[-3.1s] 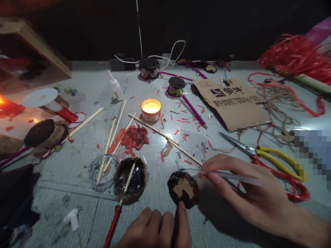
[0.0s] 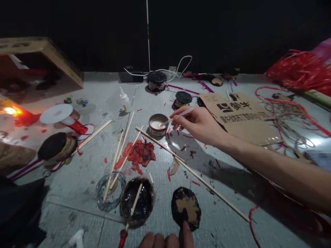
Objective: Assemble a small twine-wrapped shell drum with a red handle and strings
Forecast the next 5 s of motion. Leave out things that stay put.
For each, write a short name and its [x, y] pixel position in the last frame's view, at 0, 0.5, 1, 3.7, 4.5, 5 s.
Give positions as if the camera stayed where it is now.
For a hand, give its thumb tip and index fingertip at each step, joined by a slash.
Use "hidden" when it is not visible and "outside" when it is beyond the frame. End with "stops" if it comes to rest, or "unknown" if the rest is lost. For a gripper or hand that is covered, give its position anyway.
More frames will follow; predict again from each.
translucent hot glue stick: [178, 116] [179, 116] [211, 191] [181, 115] [193, 117] [220, 211]
black fabric-covered cardboard disc: hidden hidden [187, 211] [195, 221] stops
right hand: [172, 117]/[171, 123] [172, 116]/[172, 120] [206, 191]/[201, 193] [171, 118]/[174, 120] [186, 117]/[187, 121] [210, 212]/[209, 217]

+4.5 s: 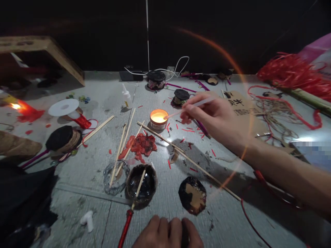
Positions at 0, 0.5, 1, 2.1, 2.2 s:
translucent hot glue stick: [190, 108] [214, 186] [216, 179] [226, 190] [220, 197]
black fabric-covered cardboard disc: [192, 195] [193, 195] [198, 196] [192, 202] [192, 202]
right hand: [184, 108]/[185, 112] [206, 188]/[205, 193] [208, 180]/[207, 184] [215, 191]/[215, 194] [212, 197]/[210, 200]

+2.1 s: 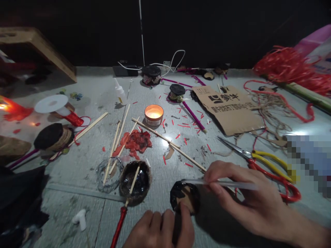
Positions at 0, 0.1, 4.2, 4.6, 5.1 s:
translucent hot glue stick: [219, 184] [213, 191] [169, 105] [177, 100] [205, 182]
right hand: [209, 185]/[208, 188] [206, 191]/[203, 195] [163, 107]/[165, 110] [167, 105]/[169, 107] [199, 182]/[196, 185]

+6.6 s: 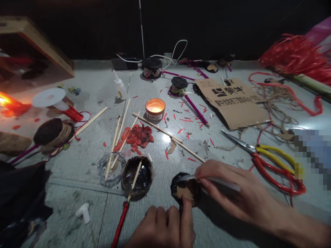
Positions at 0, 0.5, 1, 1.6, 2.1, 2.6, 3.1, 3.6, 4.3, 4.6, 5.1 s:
translucent hot glue stick: [212, 180] [247, 142] [212, 144] stops
black fabric-covered cardboard disc: [186, 189] [185, 188] [185, 184] [185, 184] [185, 184] [185, 184] hidden hidden hidden [194, 180] [181, 191]
twine-wrapped drum with red handle: [137, 178] [137, 178] [137, 178] [139, 178] [176, 197] [245, 211] [194, 187] [195, 189] [205, 172] [197, 187] [185, 199]
left hand: [184, 216]/[182, 198] [183, 221]/[184, 198] [166, 211]/[155, 163] [134, 190]/[145, 157] [176, 232]/[173, 162] [213, 242]/[216, 167] [151, 181]/[158, 177] [150, 181]/[156, 181] [153, 183]/[158, 178] [172, 210]/[170, 173] [186, 203]/[175, 187]
right hand: [205, 180]/[198, 183] [235, 146]/[222, 140] [216, 204]/[198, 169] [210, 212]/[197, 173] [259, 226]/[228, 183] outside/[224, 172] [205, 213]/[189, 171] [201, 211]/[187, 173] [218, 181]/[199, 152] [209, 170]/[175, 175] [204, 195]/[180, 205]

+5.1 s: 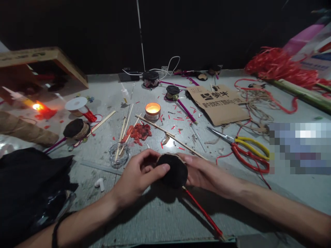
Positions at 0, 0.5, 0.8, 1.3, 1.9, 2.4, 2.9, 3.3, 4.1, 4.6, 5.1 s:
black fabric-covered cardboard disc: [172, 171] [170, 173] [169, 175] [170, 175] [170, 175] [180, 162] [178, 168] [178, 169] [176, 181] stops
twine-wrapped drum with red handle: [172, 170] [170, 172] [169, 172] [170, 172] [169, 174] [178, 165] [177, 169] [176, 170] [176, 177] stops
left hand: [170, 166]/[165, 162] [172, 169]/[166, 163] [172, 170]/[167, 163] [172, 169]/[168, 163] [174, 167]/[168, 166] [165, 162]/[169, 162] [175, 189]/[175, 161] [176, 189]/[176, 168] [175, 179]/[172, 167] [175, 180]/[170, 169] [174, 177]/[169, 167]
right hand: [179, 158]/[167, 170] [176, 167]/[162, 168] [174, 181]/[170, 176] [172, 189]/[173, 174] [178, 171]/[166, 169] [185, 154]/[166, 169] [188, 162]/[170, 160] [186, 163]/[170, 160] [179, 186]/[175, 179] [180, 190]/[176, 183] [180, 192]/[175, 180]

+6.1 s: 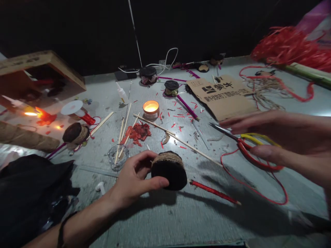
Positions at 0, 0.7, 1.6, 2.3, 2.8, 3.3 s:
black fabric-covered cardboard disc: [169, 176] [170, 179] [171, 183] [170, 181] [184, 177] [183, 176]
twine-wrapped drum with red handle: [169, 171] [170, 174] [171, 177] [170, 176] [183, 169] [184, 168]
left hand: [170, 185]/[161, 164] [172, 186]/[161, 162] [172, 191]/[162, 166] [166, 178]/[164, 162] [164, 179]/[161, 161] [155, 178]/[155, 182]
right hand: [237, 149]/[227, 134] [199, 180]/[195, 178] [213, 156]/[213, 156] [218, 138]/[205, 134] [192, 185]/[182, 156] [195, 181]/[187, 154]

